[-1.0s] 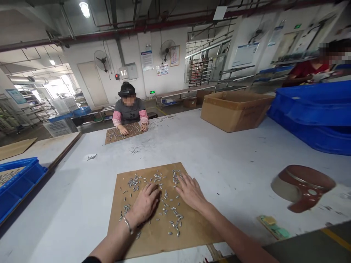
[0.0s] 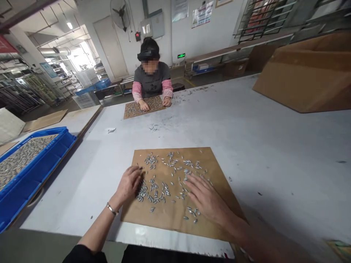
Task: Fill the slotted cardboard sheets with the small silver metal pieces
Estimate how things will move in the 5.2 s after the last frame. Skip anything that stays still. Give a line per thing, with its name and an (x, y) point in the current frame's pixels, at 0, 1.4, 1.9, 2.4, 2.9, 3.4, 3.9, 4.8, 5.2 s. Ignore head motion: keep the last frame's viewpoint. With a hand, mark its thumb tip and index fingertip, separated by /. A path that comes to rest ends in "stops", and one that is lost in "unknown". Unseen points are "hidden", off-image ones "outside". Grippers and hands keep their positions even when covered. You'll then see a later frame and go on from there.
left hand: (141, 176)/(145, 171) (147, 174)/(152, 172) (143, 163)/(145, 160) (151, 221)/(156, 212) (160, 191)/(166, 189) (152, 162)/(157, 159) (137, 198)/(140, 199) (137, 214)/(141, 214) (135, 214)/(139, 212)
right hand: (187, 192)/(181, 183) (162, 181)/(159, 182) (175, 167)/(171, 167) (195, 206)/(182, 197) (187, 198)/(179, 196) (177, 160)/(169, 156) (175, 202)/(172, 206) (155, 206)/(155, 210) (162, 211)/(163, 214)

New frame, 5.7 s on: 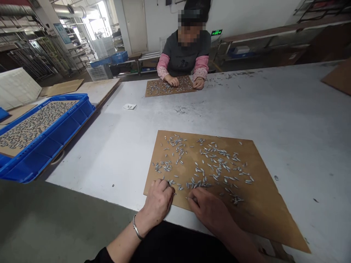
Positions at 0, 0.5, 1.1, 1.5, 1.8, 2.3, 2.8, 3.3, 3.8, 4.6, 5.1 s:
left hand: (172, 191)/(175, 194) (174, 192)/(174, 196) (163, 180)/(166, 182) (166, 180)/(167, 182) (164, 183)/(165, 187) (160, 178)/(162, 181) (162, 176)/(162, 179) (165, 177)/(164, 181) (164, 177)/(164, 183) (152, 169)/(155, 171) (159, 174)/(158, 177)
right hand: (193, 197)/(193, 203) (185, 186)/(186, 192) (183, 180)/(183, 187) (184, 180)/(183, 184) (189, 184)/(185, 188) (184, 185)/(184, 192) (175, 177)/(177, 183) (179, 181)/(180, 188) (178, 178)/(181, 186) (182, 170)/(182, 176) (171, 169)/(173, 174)

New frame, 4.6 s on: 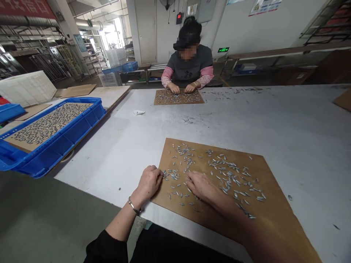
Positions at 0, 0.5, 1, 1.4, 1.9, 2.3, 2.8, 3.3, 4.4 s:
left hand: (160, 174)/(163, 177) (166, 180)/(165, 184) (164, 188)/(166, 193) (163, 178)/(164, 180) (167, 181)/(167, 187) (164, 181)/(166, 183) (166, 181)/(168, 186) (169, 173)/(171, 179) (171, 179)/(169, 185)
right hand: (189, 179)/(190, 185) (179, 177)/(180, 182) (178, 180)/(180, 186) (177, 174)/(178, 179) (188, 176)/(190, 182) (179, 174)/(180, 180) (180, 175)/(180, 179) (186, 171)/(187, 177) (185, 179)/(187, 187)

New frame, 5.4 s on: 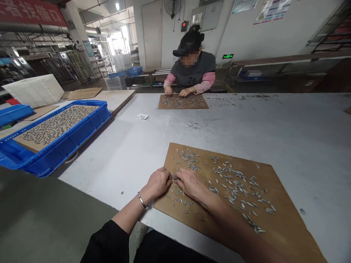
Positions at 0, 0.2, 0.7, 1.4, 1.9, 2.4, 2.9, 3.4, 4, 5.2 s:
left hand: (169, 180)/(170, 182) (165, 179)/(166, 184) (163, 178)/(165, 182) (172, 179)/(172, 184) (165, 176)/(167, 178) (167, 178)/(167, 182) (167, 191)/(166, 195) (162, 176)/(165, 178) (173, 198)/(172, 201) (162, 196)/(165, 198)
right hand: (177, 179)/(177, 183) (173, 178)/(174, 184) (199, 181)/(200, 186) (185, 178)/(186, 183) (181, 180)/(181, 184) (180, 169)/(182, 173) (177, 174)/(178, 179) (175, 178)/(177, 183) (192, 201)/(193, 210) (197, 211)/(194, 219)

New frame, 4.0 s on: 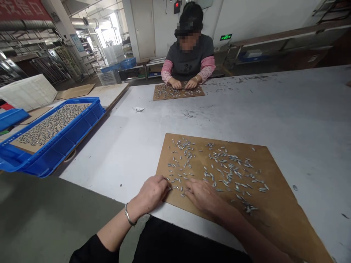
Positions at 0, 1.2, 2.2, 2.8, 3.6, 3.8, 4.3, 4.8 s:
left hand: (169, 187)/(168, 189) (159, 185)/(162, 187) (160, 165)/(164, 167) (166, 164)/(167, 168) (162, 172)/(164, 176) (160, 167)/(162, 170) (165, 164)/(167, 166) (163, 168)/(165, 171)
right hand: (188, 188)/(189, 196) (193, 196)/(191, 204) (198, 174)/(197, 180) (181, 165)/(181, 170) (176, 169)/(177, 173) (176, 169)/(177, 173) (179, 164)/(181, 168) (178, 166)/(178, 170)

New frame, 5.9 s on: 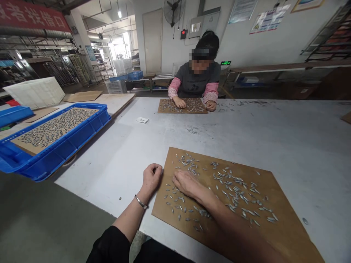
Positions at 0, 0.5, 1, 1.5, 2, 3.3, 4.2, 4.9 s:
right hand: (175, 177)/(177, 183) (178, 173)/(179, 177) (171, 174)/(173, 178) (193, 178)/(193, 182) (181, 179)/(183, 184) (177, 162)/(176, 165) (180, 168)/(181, 173) (184, 168)/(187, 173)

